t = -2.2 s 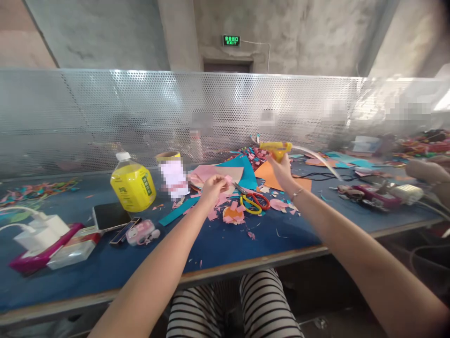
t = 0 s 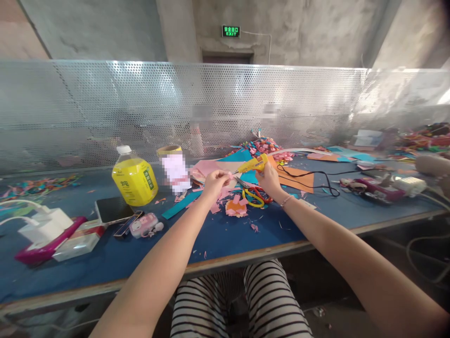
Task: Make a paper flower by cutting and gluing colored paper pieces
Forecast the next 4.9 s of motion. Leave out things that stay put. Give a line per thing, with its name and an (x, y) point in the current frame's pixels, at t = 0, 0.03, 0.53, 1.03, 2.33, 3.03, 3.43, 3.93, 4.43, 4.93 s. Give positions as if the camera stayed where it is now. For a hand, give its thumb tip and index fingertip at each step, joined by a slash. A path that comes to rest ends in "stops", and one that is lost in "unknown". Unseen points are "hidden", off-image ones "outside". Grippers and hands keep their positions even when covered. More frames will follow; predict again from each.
yellow hot glue gun: (255, 164) (255, 164) (255, 166) hidden (287, 182) stops
pink paper flower with orange center: (236, 207) (236, 207) (236, 207) (236, 207) (236, 207) (237, 207) (237, 202) (235, 181) (235, 173) (232, 173)
small pink paper petal: (233, 176) (233, 176) (231, 175) (231, 174) (237, 163) (254, 160) (252, 162) (253, 161) (253, 161) (246, 163)
left hand: (231, 174)/(228, 177) (231, 174)/(228, 177) (231, 175)/(228, 177) (230, 175)/(228, 175) (237, 182)/(238, 166) (235, 207)/(234, 202) (237, 198)/(237, 190) (232, 182)/(232, 178) (232, 175)/(231, 172) (227, 176)/(222, 165)

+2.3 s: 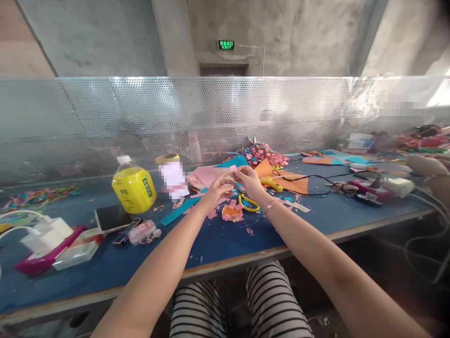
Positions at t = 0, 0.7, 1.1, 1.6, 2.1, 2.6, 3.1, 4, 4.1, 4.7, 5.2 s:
pink paper flower with orange center: (232, 212) (233, 212) (233, 207) (231, 187) (230, 179) (228, 179) (227, 180) (228, 182) (229, 183) (232, 179) (235, 174)
small pink paper petal: (233, 169) (249, 166) (248, 168) (248, 167) (248, 167) (241, 169) (240, 170) (236, 176) (236, 177) (219, 181) (221, 185)
left hand: (233, 188)/(233, 172) (232, 212)/(231, 207) (234, 204)/(234, 195) (228, 188)/(228, 184) (228, 181)/(228, 178) (223, 182)/(219, 172) (221, 182)/(222, 174) (225, 177)/(223, 176) (223, 175)/(223, 175) (220, 179)/(218, 180) (221, 181)/(219, 183)
right hand: (235, 171)/(239, 173) (247, 166)/(254, 169) (246, 168)/(254, 171) (248, 168)/(254, 171) (246, 168)/(253, 171) (242, 171)/(246, 172) (241, 172)/(246, 174) (235, 180)/(239, 180) (235, 179)/(239, 179) (238, 174)/(242, 176) (242, 170)/(246, 172)

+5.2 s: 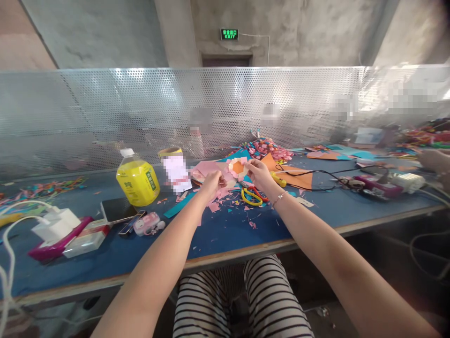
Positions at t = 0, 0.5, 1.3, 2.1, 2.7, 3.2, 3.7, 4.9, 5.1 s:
pink paper flower with orange center: (238, 167) (239, 166) (241, 166) (230, 171) (215, 167) (229, 172) (230, 175) (231, 174) (229, 172)
small pink paper petal: (223, 178) (223, 178) (231, 173) (247, 164) (269, 157) (239, 170) (239, 171) (240, 168) hidden
left hand: (223, 175)/(221, 176) (224, 172)/(219, 176) (229, 173)/(232, 179) (226, 169)/(224, 171) (212, 168)/(210, 170) (226, 169)/(224, 173) (227, 172)/(225, 173) (229, 178)/(224, 176) (222, 172)/(223, 173)
right hand: (245, 163)/(249, 166) (246, 163)/(250, 165) (247, 161)/(252, 164) (247, 163)/(252, 164) (268, 157)/(270, 157) (238, 171)/(240, 170) (238, 174)/(238, 170) (237, 176)/(240, 174) (240, 175)/(238, 176)

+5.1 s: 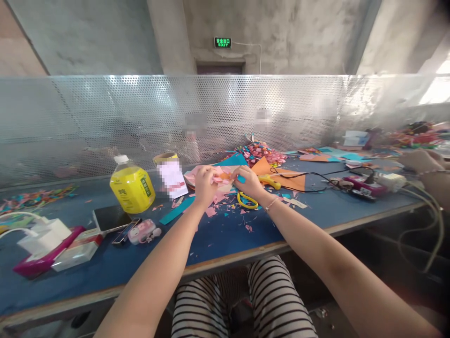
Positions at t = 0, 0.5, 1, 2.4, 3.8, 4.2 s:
pink paper flower with orange center: (224, 177) (225, 176) (223, 179) (232, 176) (230, 203) (230, 203)
left hand: (217, 177)/(219, 178) (219, 178)/(219, 177) (222, 180)/(219, 179) (222, 181)/(225, 166) unknown
right hand: (236, 179)/(234, 181) (235, 180)/(229, 181) (232, 184)/(228, 185) (244, 175)/(239, 172) (233, 188)/(232, 193) (229, 187)/(225, 188)

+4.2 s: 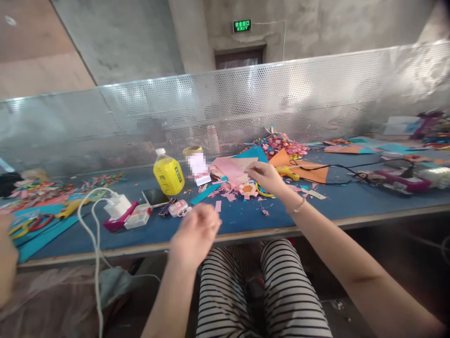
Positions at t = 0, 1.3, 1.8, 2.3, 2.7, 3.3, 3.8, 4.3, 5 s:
pink paper flower with orange center: (248, 190) (248, 190) (248, 190) (248, 190) (246, 189) (245, 185) (244, 174) (247, 180) (246, 173)
left hand: (219, 207)/(228, 194) (242, 273)/(257, 245) (272, 332)/(295, 319) (192, 193)/(217, 191) (244, 192)/(248, 183) (240, 175)/(239, 166) (241, 174)/(240, 171) (243, 179)/(242, 176) (237, 171)/(236, 171)
right hand: (248, 174)/(244, 176) (295, 226)/(279, 213) unknown

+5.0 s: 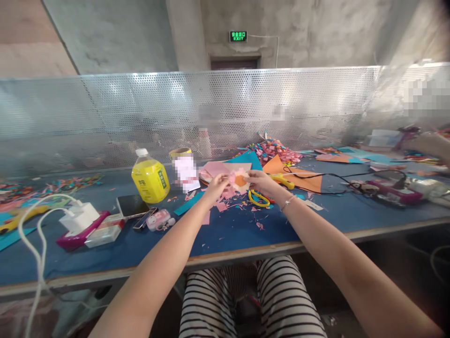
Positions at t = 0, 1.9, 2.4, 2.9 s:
pink paper flower with orange center: (240, 180) (233, 196) hidden hidden
left hand: (230, 177)/(228, 177) (228, 183)/(230, 169) (231, 173)/(231, 157) (239, 179)/(231, 160)
right hand: (244, 179)/(244, 177) (242, 187)/(233, 179) (227, 177)/(226, 160) (235, 177)/(234, 166)

